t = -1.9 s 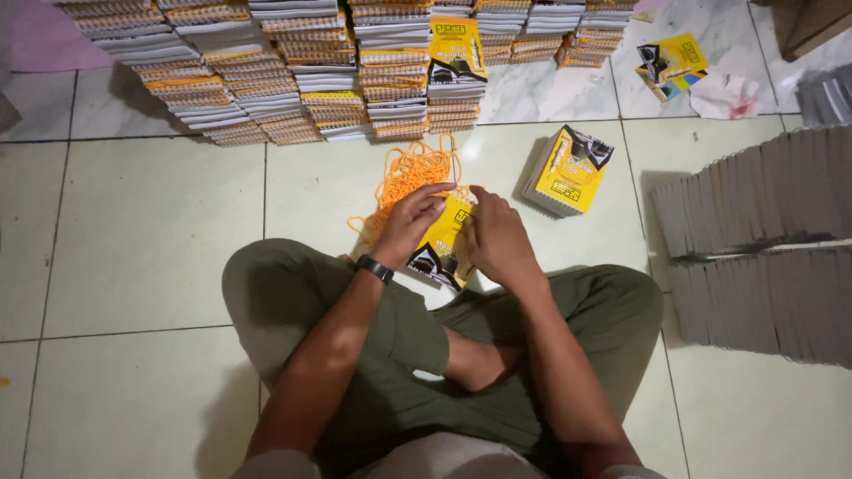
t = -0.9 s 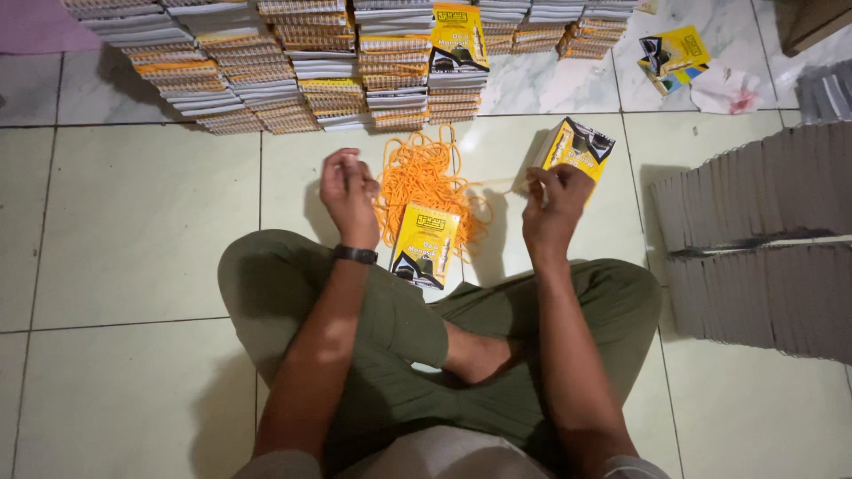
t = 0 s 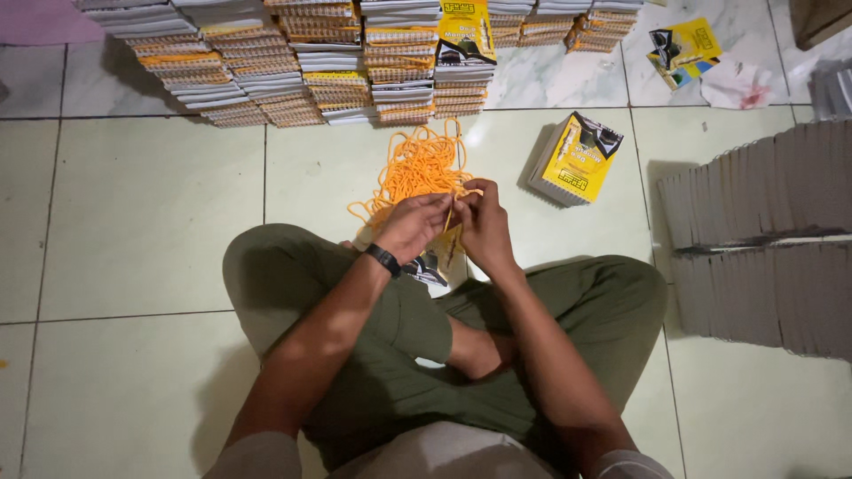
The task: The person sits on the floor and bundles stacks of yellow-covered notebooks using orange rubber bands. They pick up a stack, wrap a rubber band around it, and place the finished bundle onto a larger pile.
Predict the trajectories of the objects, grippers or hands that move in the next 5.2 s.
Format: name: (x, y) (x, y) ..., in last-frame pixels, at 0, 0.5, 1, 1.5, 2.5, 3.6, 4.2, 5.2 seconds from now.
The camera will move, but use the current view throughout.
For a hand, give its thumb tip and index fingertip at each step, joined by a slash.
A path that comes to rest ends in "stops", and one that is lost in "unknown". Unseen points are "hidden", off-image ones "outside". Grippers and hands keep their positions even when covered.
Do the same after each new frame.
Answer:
orange cord: (454, 202) (458, 203) (407, 184) (392, 171) (369, 164) (460, 236) (464, 217) (457, 217)
left hand: (450, 197)/(454, 193) (458, 205)/(462, 198) (398, 163)/(403, 161) (382, 156)/(389, 153) (357, 150)/(361, 146) (459, 235)/(458, 235) (458, 210)/(464, 209) (455, 222)/(454, 216)
right hand: (459, 204)/(466, 188) (456, 218)/(464, 197) (480, 221)/(477, 218) (500, 235)/(519, 234) (505, 237)/(520, 235) (459, 242)/(461, 227) (462, 211)/(466, 206) (459, 216)/(459, 218)

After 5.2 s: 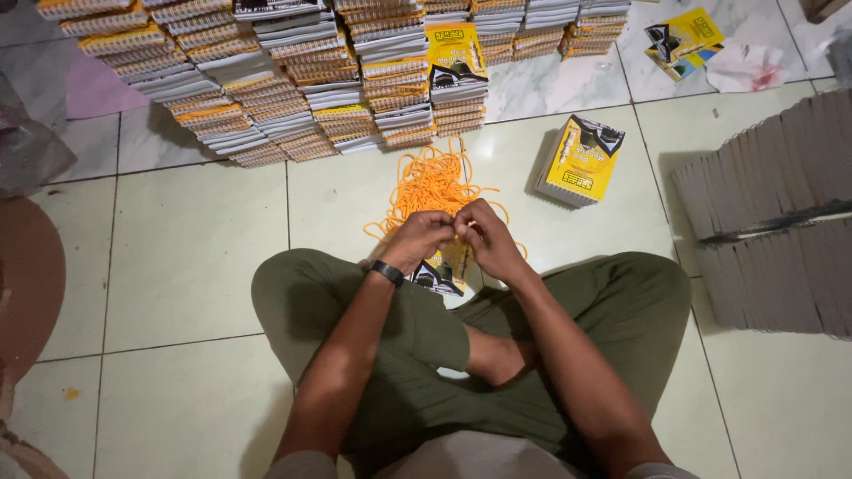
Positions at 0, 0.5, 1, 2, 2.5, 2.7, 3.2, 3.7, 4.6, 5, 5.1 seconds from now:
orange cord: (457, 226) (461, 215) (462, 221) (467, 217) (467, 217) (466, 218) (463, 220) (456, 222) (469, 228) (469, 226) (480, 215)
left hand: (457, 232)/(456, 226) (457, 209)/(462, 206) (458, 216)/(463, 213) (462, 215)/(463, 214) (463, 220)/(462, 221) (463, 217)/(459, 218) (459, 219)/(450, 221) (449, 217)/(444, 221) (471, 234)/(464, 235) (464, 238)/(457, 226) (463, 236)/(451, 212)
right hand: (456, 225)/(458, 227) (469, 209)/(469, 210) (464, 216)/(467, 212) (470, 213)/(463, 214) (467, 218)/(468, 217) (464, 218)/(467, 215) (462, 220)/(463, 217) (459, 219)/(461, 218) (471, 218)/(473, 217) (480, 210)/(479, 214) (491, 202)/(487, 205)

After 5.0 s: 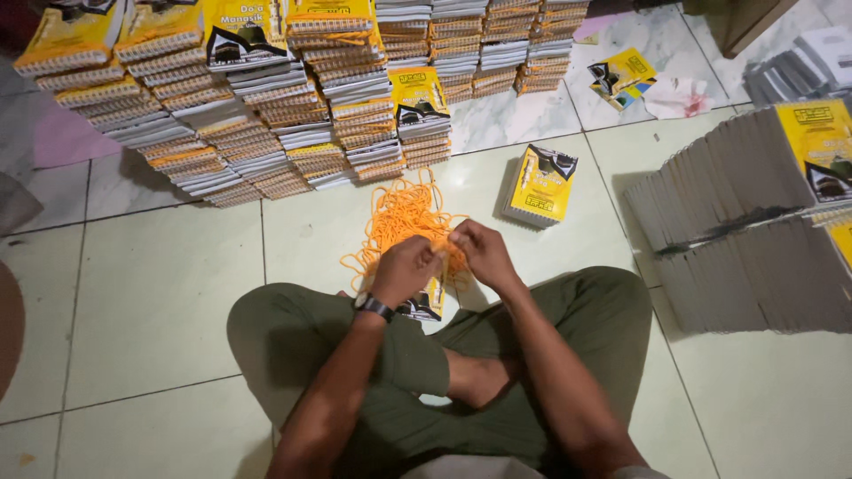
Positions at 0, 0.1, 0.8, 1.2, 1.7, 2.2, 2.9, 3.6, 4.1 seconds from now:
yellow spiral notebook: (426, 290) (426, 290) (424, 254) (433, 290) (486, 413) (442, 321) (499, 369) (474, 332) (472, 330)
orange cord: (443, 249) (452, 238) (577, 247) (579, 260) (477, 286) (483, 265) (501, 275) (479, 289) (478, 302)
left hand: (438, 260)/(431, 249) (438, 259)/(425, 236) (409, 224)/(393, 244) (405, 252)/(411, 248) (515, 351)/(505, 373) (438, 257)/(440, 274) (494, 312)/(497, 328) (483, 313)/(473, 311) (479, 314)/(473, 280)
right hand: (452, 233)/(452, 236) (461, 225)/(459, 227) (760, 243)/(762, 234) (717, 241)/(721, 238) (429, 179)/(422, 187) (547, 274)/(532, 273) (502, 279)/(500, 288) (484, 302)/(483, 297) (474, 305)/(469, 301)

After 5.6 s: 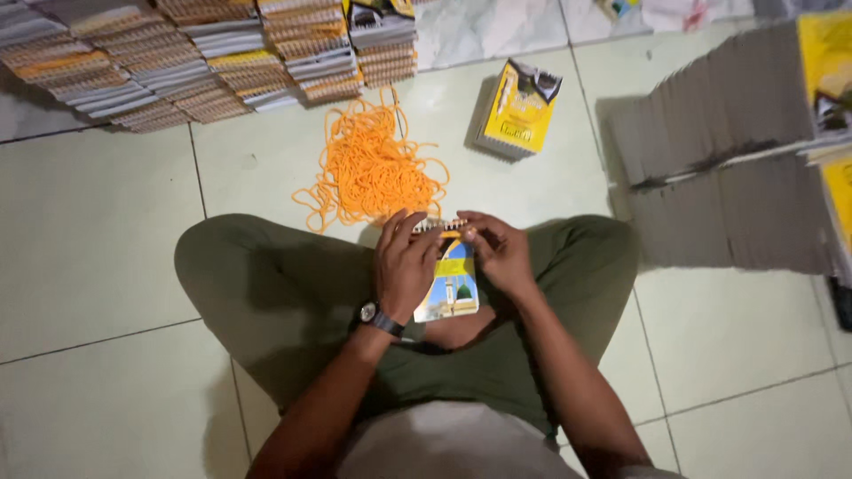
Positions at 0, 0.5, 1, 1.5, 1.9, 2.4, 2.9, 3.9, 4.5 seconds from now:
yellow spiral notebook: (446, 271) (448, 276) (447, 280) (448, 282) (446, 282) (444, 284) (444, 284) (454, 89) outside
orange cord: (450, 236) (449, 240) (452, 235) (452, 239) (447, 237) (446, 241) (456, 242) (438, 49) hidden
left hand: (440, 240)/(441, 228) (440, 242)/(435, 227) (440, 241)/(447, 233) (443, 238)/(443, 234) (442, 239)/(441, 238) (446, 242)/(441, 241) (449, 240)/(445, 234) (392, 137)/(399, 148) (420, 152)/(424, 161)
right hand: (463, 232)/(461, 231) (457, 235)/(456, 234) (458, 231)/(460, 224) (445, 249)/(452, 235) (454, 239)/(452, 234) (451, 238)/(452, 238) (447, 247)/(455, 242) (465, 134)/(474, 129) (376, 7)/outside

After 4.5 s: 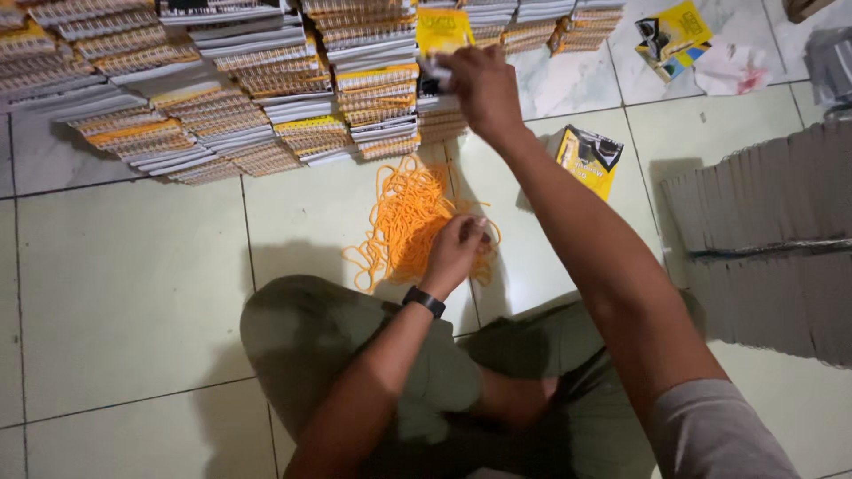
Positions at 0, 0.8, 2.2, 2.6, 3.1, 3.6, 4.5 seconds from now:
yellow spiral notebook: (588, 160) (588, 160) (588, 160) (588, 160) (579, 168) (488, 233) (409, 213)
left hand: (484, 220)/(485, 226) (493, 227)/(492, 233) (487, 228)/(483, 226) (481, 232)/(479, 231) (478, 232)/(475, 228) (473, 255)/(488, 205) (407, 199)/(387, 188)
right hand: (449, 77)/(435, 58) (439, 95)/(433, 65) (436, 93)/(462, 39) (446, 40)/(448, 24) (554, 242)/(546, 197) (533, 253)/(517, 229) (489, 209)/(490, 205)

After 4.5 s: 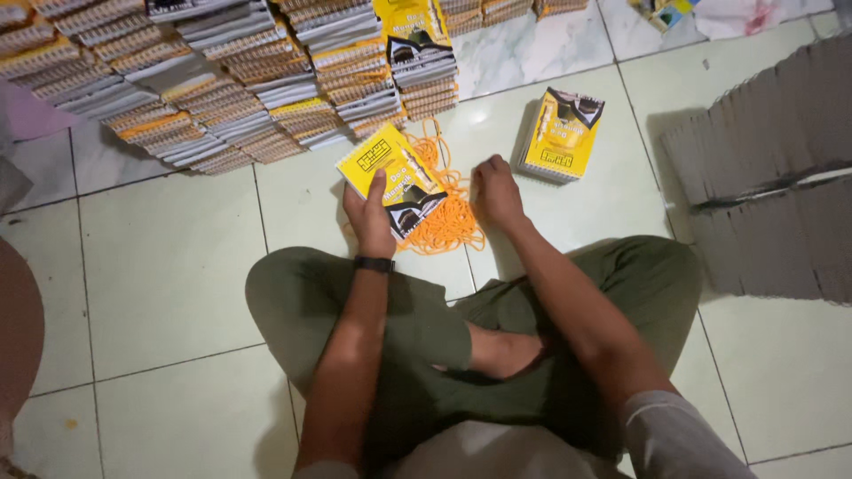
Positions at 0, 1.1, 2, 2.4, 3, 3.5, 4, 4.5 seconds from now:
yellow spiral notebook: (391, 181) (447, 210) (456, 217) stops
orange cord: hidden (556, 249) (507, 229) (504, 231) (502, 229) (501, 228) (510, 227) (498, 226)
thin metal threading needle: hidden (607, 210) (488, 179) (491, 178) (486, 180) (486, 182) (479, 179) (466, 178)
left hand: (383, 166)/(368, 159) (439, 196)/(436, 181) (449, 202)/(447, 183) stops
right hand: (477, 176)/(478, 173) (639, 156)/(642, 153) (511, 179)/(489, 158) (513, 178)/(498, 141) (509, 179)/(486, 147) (516, 175)/(488, 142) (500, 179)/(501, 180) (488, 176)/(486, 154)

